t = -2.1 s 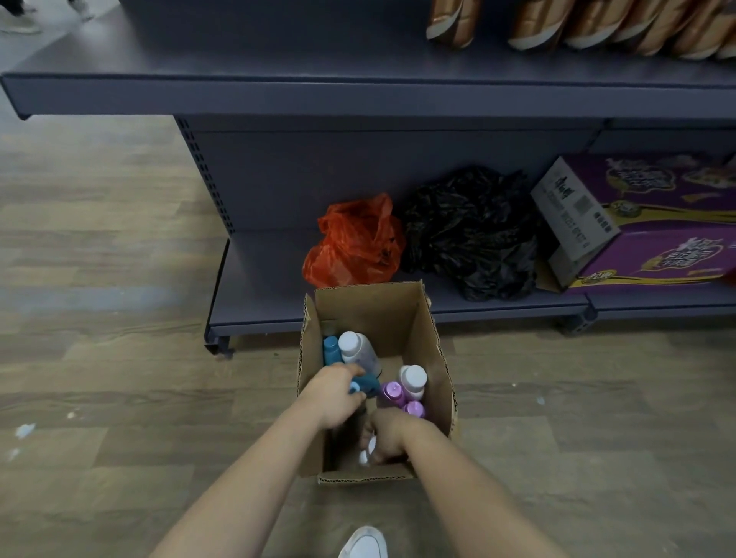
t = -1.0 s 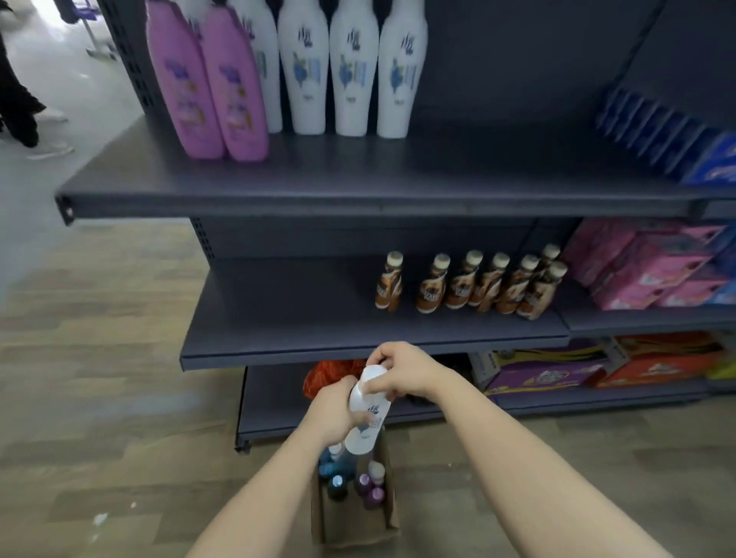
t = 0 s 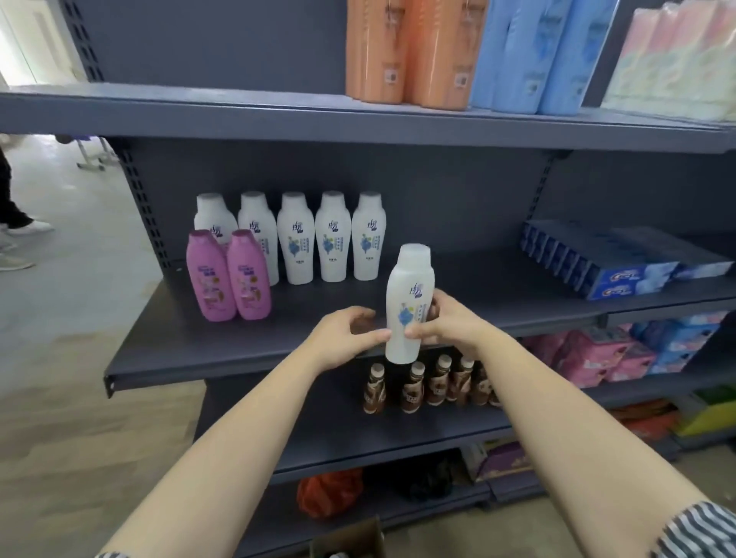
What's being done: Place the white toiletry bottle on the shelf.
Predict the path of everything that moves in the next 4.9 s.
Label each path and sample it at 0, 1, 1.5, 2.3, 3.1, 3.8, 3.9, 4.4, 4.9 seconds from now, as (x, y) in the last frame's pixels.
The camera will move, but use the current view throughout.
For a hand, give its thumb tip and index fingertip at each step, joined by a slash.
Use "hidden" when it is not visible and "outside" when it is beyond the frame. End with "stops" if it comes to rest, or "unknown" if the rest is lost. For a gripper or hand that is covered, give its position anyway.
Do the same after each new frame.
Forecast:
white toiletry bottle: (408, 304) (406, 250) (396, 245) (394, 243) (399, 232) stops
left hand: (391, 333)/(377, 313) (407, 281)/(402, 261) (403, 278)/(395, 257) (403, 279)/(392, 256) (382, 330)/(371, 306) (383, 472)/(367, 432) (380, 507)/(361, 466) outside/(335, 550) outside
right hand: (403, 339)/(407, 304) (411, 264)/(420, 245) (402, 257)/(412, 241) (400, 256)/(407, 242) (408, 301)/(425, 281) (413, 442)/(420, 417) (414, 475)/(418, 447) (376, 555)/(374, 524) outside/(357, 548)

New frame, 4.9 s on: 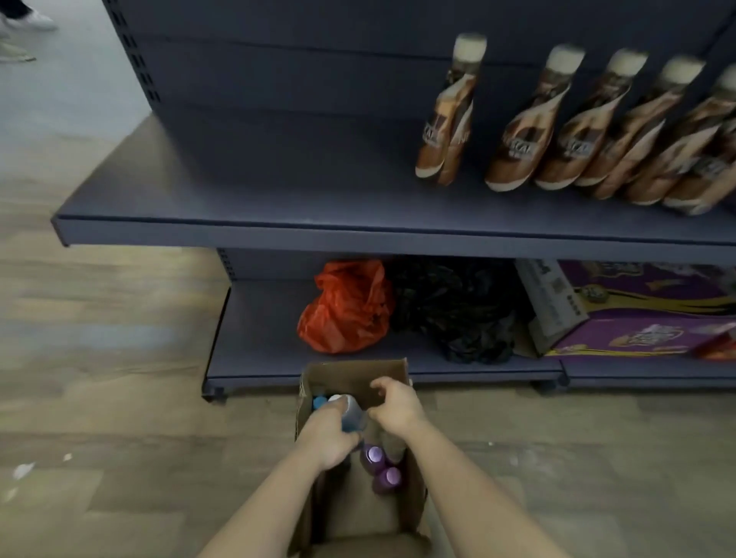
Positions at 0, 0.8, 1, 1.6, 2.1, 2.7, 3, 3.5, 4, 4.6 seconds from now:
white toiletry bottle: (350, 412) (337, 416) (338, 419) (357, 399) hidden hidden hidden hidden hidden outside
left hand: (359, 435)/(345, 395) (340, 420)/(331, 386) (344, 421)/(333, 387) (348, 431)/(333, 387) (407, 295)/(380, 245) unknown
right hand: (370, 413)/(370, 386) (337, 416)/(339, 392) (340, 421)/(337, 403) (358, 389)/(369, 372) (403, 73)/(428, 118) unknown

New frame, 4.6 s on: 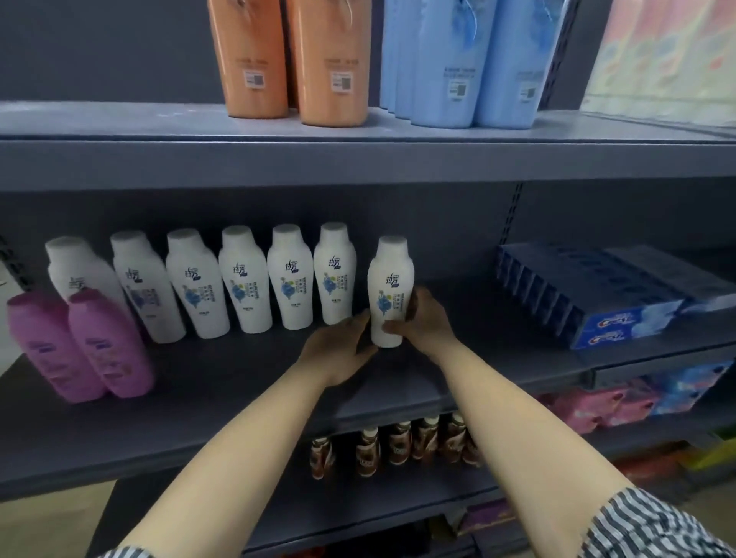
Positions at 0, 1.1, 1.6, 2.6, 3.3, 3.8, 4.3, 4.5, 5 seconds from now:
white toiletry bottle: (390, 291) (375, 271) stops
left hand: (381, 343)/(377, 302) (385, 334)/(367, 298) (383, 336)/(368, 299) (256, 516)/(258, 446) outside outside outside outside outside
right hand: (384, 329)/(400, 298) (375, 304)/(384, 292) (369, 306)/(382, 292) (293, 482)/(307, 445) outside outside outside outside outside

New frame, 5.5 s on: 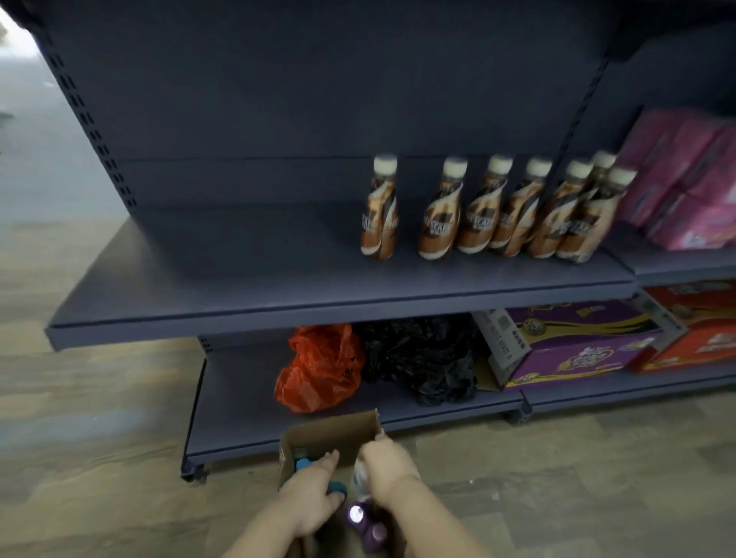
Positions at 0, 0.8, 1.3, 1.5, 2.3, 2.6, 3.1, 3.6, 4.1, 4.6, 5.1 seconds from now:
white toiletry bottle: (362, 477) hidden hidden hidden outside outside outside outside outside outside outside
left hand: (343, 487)/(334, 439) (419, 181)/(405, 148) outside outside outside outside outside outside outside outside outside
right hand: (374, 472)/(367, 458) outside outside outside outside outside outside outside outside outside outside

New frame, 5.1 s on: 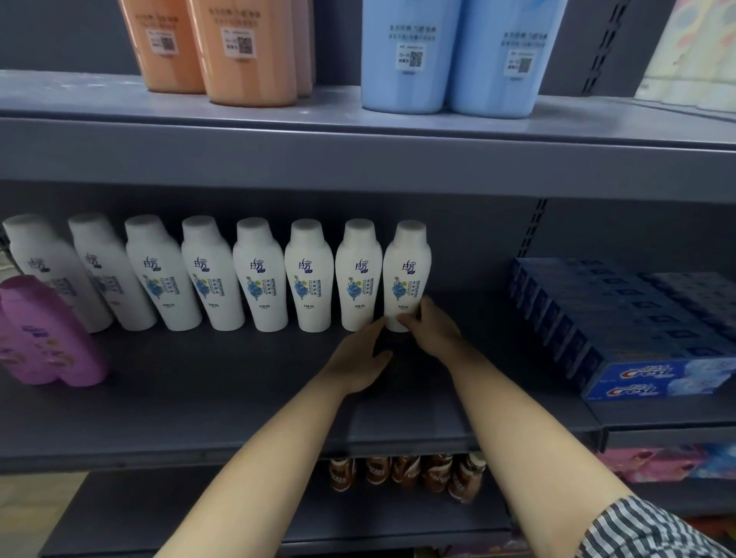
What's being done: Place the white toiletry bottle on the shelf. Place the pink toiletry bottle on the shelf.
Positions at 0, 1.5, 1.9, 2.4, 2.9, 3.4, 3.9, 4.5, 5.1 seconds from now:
left hand: (390, 350)/(384, 313) outside/(173, 516) outside outside outside outside outside outside outside
right hand: (397, 315)/(409, 303) outside/(226, 523) outside outside outside outside outside outside outside

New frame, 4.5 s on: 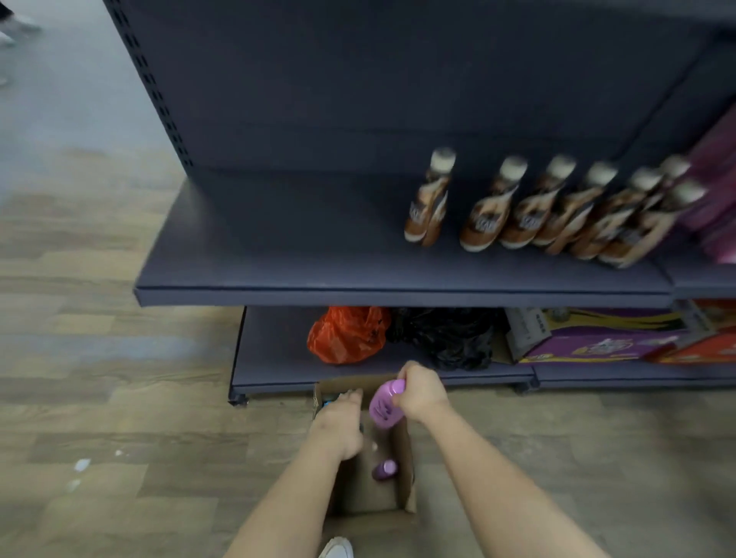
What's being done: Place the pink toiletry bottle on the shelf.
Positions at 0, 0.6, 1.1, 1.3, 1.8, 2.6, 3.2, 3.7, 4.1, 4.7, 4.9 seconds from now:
pink toiletry bottle: (388, 404) (534, 73) outside outside outside outside outside outside outside hidden hidden
left hand: (376, 442)/(355, 385) (481, 198)/(458, 175) outside outside outside outside outside outside (425, 186)/(391, 83) (359, 431)/(348, 375) (358, 448)/(351, 403)
right hand: (396, 396)/(399, 385) outside outside outside outside outside outside outside (452, 151)/(463, 126) (391, 434)/(403, 396) (377, 455)/(383, 424)

